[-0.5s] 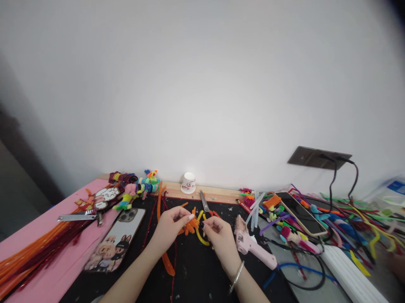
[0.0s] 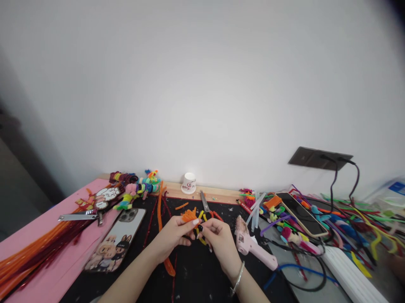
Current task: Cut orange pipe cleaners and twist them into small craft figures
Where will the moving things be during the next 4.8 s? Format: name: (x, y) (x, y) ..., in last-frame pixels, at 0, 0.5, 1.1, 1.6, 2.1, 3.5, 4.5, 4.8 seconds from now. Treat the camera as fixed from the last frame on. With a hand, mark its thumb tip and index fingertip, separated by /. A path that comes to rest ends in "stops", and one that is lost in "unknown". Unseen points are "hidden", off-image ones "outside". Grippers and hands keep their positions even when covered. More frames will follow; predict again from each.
folded orange pipe cleaner: (189, 217) (189, 215) (186, 213) (197, 237) (194, 231) (203, 219) (195, 215) (185, 208)
left hand: (199, 220)/(199, 228) (198, 213)/(194, 226) (197, 216)/(191, 226) (207, 251)/(199, 259) (205, 244)/(198, 254) (200, 227)/(196, 240) (196, 213)/(195, 217) (187, 207)/(183, 199)
right hand: (201, 226)/(201, 232) (197, 230)/(199, 231) (194, 235)/(197, 241) (210, 216)/(215, 229) (201, 226)/(207, 242) (206, 219)/(208, 238) (203, 225)/(199, 232) (215, 234)/(208, 213)

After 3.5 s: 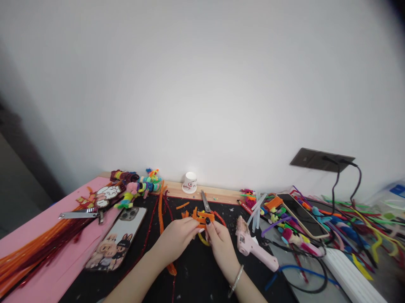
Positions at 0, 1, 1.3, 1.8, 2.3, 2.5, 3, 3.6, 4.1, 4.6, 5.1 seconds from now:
scissors with red and yellow handles: (208, 210) (208, 210) (208, 212) (211, 215) (205, 210) (209, 215) (201, 231) (203, 231) (203, 228) (205, 224) (209, 223)
folded orange pipe cleaner: (204, 219) (196, 215) (187, 208) (191, 208) (186, 204) (185, 203) (184, 200) (185, 201) (189, 204) stops
left hand: (201, 227)/(197, 240) (197, 213)/(196, 217) (188, 207)/(184, 198) (189, 207)/(188, 208) (186, 204)/(183, 205) (182, 204)/(181, 205) (182, 201)/(180, 205) (185, 202)/(182, 207) (191, 206)/(186, 211) stops
right hand: (207, 219)/(209, 238) (204, 225)/(200, 232) (216, 234)/(209, 213) (219, 237)/(214, 219) (207, 226)/(209, 221) (201, 224)/(205, 235) (206, 226)/(196, 259) (208, 223)/(199, 259) (209, 219)/(201, 254) (209, 216)/(205, 250) (214, 211)/(211, 245)

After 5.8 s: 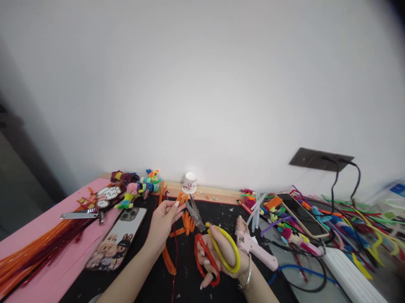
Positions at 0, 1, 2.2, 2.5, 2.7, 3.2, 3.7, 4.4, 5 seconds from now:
scissors with red and yellow handles: (202, 228) (204, 225) (204, 225) (204, 225) (204, 225) (206, 221) (208, 217) (209, 213) (206, 213)
folded orange pipe cleaner: (182, 199) (188, 203) (183, 202) (182, 202) (182, 202) (187, 204) (163, 191) hidden hidden
long orange pipe cleaner: (161, 200) (161, 200) (161, 200) (161, 200) (161, 200) (161, 200) (161, 200) (160, 203) (174, 219)
long orange pipe cleaner with bent end: hidden hidden hidden hidden hidden hidden hidden (144, 259) (168, 239)
left hand: (181, 201)/(178, 205) (188, 206)/(186, 204) (188, 206)/(182, 210) (186, 206)/(181, 209) (187, 206)/(182, 209) (186, 206)/(184, 208) (169, 208)/(171, 197) (160, 203)/(162, 196) (163, 193)/(160, 194)

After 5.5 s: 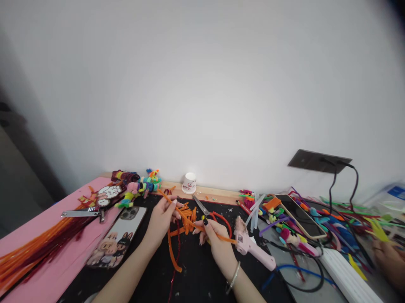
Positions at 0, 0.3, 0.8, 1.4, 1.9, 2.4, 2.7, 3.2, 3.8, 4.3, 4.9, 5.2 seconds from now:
long orange pipe cleaner: (195, 226) (218, 221) (234, 223) (234, 224) (239, 227) (240, 236) (240, 238) (240, 243) (239, 241) (228, 219) stops
left hand: (180, 199)/(177, 198) (187, 203)/(185, 211) (186, 224)/(186, 222) (186, 228)/(186, 228) (186, 204)/(183, 206) (192, 209)/(190, 207) (195, 212)/(194, 212) (196, 212)/(196, 215) (197, 213)/(193, 222) (200, 220)/(190, 230) (199, 224)/(189, 234) (203, 242)/(194, 251)
right hand: (205, 219)/(195, 228) (203, 223)/(201, 216) (213, 214)/(212, 217) (210, 218)/(212, 221) (213, 217)/(218, 223) (211, 219)/(206, 215) (207, 224)/(200, 217) (202, 227)/(195, 221) (202, 228)/(196, 225) (206, 216)/(209, 233) (207, 217)/(210, 238) (208, 217)/(213, 240)

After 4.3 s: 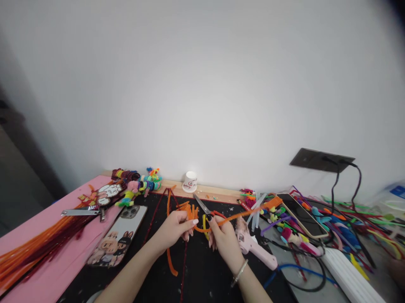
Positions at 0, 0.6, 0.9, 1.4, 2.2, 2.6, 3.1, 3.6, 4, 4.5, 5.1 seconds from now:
long orange pipe cleaner: (229, 219) (226, 216) (226, 217) (206, 221) (217, 218) (216, 218) (216, 216) (215, 219) (220, 222) (223, 224) (219, 224)
left hand: (201, 219)/(190, 229) (200, 224)/(190, 233) (204, 242)/(195, 250) (200, 266)/(191, 272) (205, 233)/(191, 240) (202, 231)/(195, 240) (204, 233)/(201, 239) (204, 239)/(196, 247) (202, 230)/(198, 243) (200, 220)/(201, 212) (199, 216)/(194, 219)
right hand: (207, 215)/(210, 232) (208, 216)/(211, 237) (209, 217)/(214, 239) (200, 232)/(207, 248) (210, 214)/(214, 231) (210, 215)/(213, 233) (205, 220)/(209, 235) (206, 224)/(212, 235) (209, 220)/(215, 231) (211, 218)/(216, 231) (213, 216)/(216, 230)

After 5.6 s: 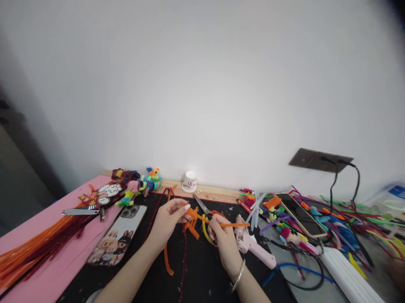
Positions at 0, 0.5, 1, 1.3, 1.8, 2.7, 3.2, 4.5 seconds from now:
long orange pipe cleaner: (208, 221) (200, 219) (195, 221) (199, 225) (203, 238) (205, 224) (206, 222) (206, 232)
left hand: (192, 205)/(188, 204) (195, 209)/(198, 212) (196, 210)/(196, 218) (203, 220)/(193, 231) (205, 257)/(197, 265) (204, 233)/(196, 240) (202, 227)/(197, 237) (207, 243)/(199, 249)
right hand: (210, 216)/(214, 232) (206, 217)/(209, 234) (200, 222)/(203, 238) (210, 216)/(212, 229) (205, 224)/(209, 238) (211, 214)/(215, 231) (212, 214)/(214, 231) (206, 219)/(209, 232)

